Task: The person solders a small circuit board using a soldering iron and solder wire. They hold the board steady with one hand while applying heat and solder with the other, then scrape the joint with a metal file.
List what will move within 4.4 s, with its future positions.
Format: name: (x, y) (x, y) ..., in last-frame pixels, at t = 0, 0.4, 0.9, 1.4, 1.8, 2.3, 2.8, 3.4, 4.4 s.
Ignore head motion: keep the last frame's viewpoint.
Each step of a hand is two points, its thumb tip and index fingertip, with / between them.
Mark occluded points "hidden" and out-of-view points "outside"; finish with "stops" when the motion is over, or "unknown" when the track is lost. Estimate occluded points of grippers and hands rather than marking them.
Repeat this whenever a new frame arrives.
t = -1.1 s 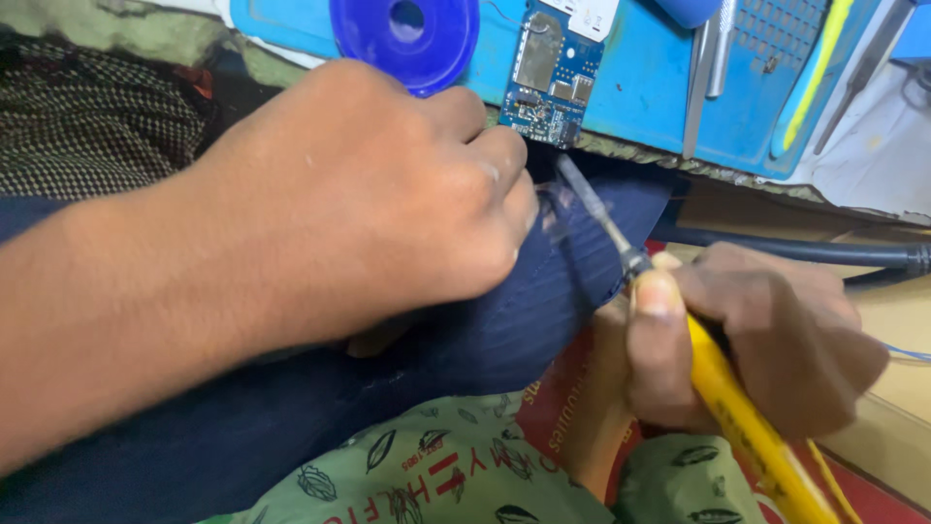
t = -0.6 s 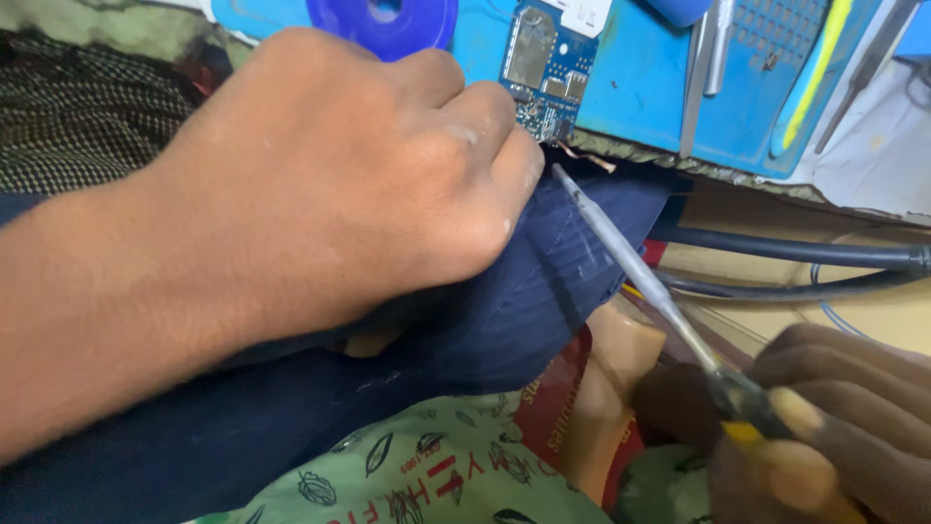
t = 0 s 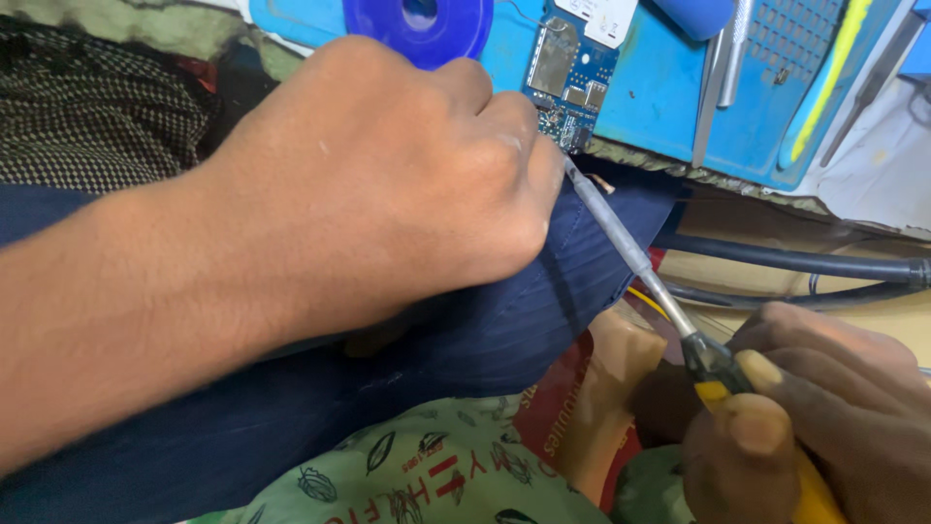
yellow-handled soldering iron: (708, 364) (724, 372) (709, 351) (699, 347) (726, 355) (704, 337) (705, 341) (693, 350) (724, 359)
thin copper desoldering braid: (596, 180) (603, 165) (579, 154) (569, 147) (578, 141) (573, 149) (574, 112) (576, 134) hidden
left hand: (461, 185)/(474, 156) (467, 182)/(481, 155) (484, 172)/(481, 153) (463, 164)/(474, 138) (447, 189)/(469, 151) (434, 193)/(471, 152) (430, 189)/(468, 151) (434, 187)/(467, 150) (425, 193)/(452, 157)
right hand: (708, 402)/(719, 376) (714, 429)/(734, 393) (714, 404)/(722, 380) (694, 395)/(707, 378) (713, 406)/(736, 396) (710, 410)/(721, 377) (704, 399)/(709, 360) (688, 399)/(696, 370) (690, 364)/(716, 369)

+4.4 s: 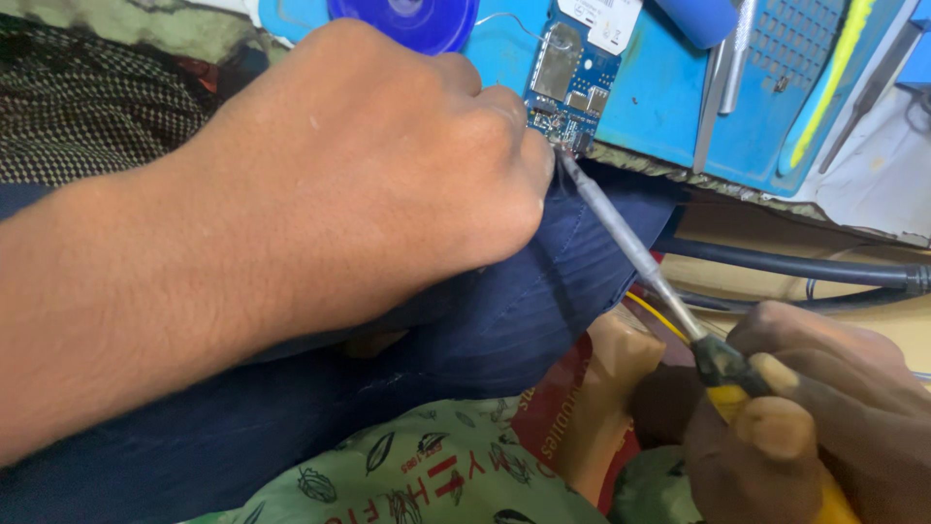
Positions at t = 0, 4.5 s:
yellow-handled soldering iron: (720, 364) (794, 99)
left hand: (424, 196)/(452, 160) outside
right hand: (686, 368)/(713, 374) (914, 103)/(840, 102)

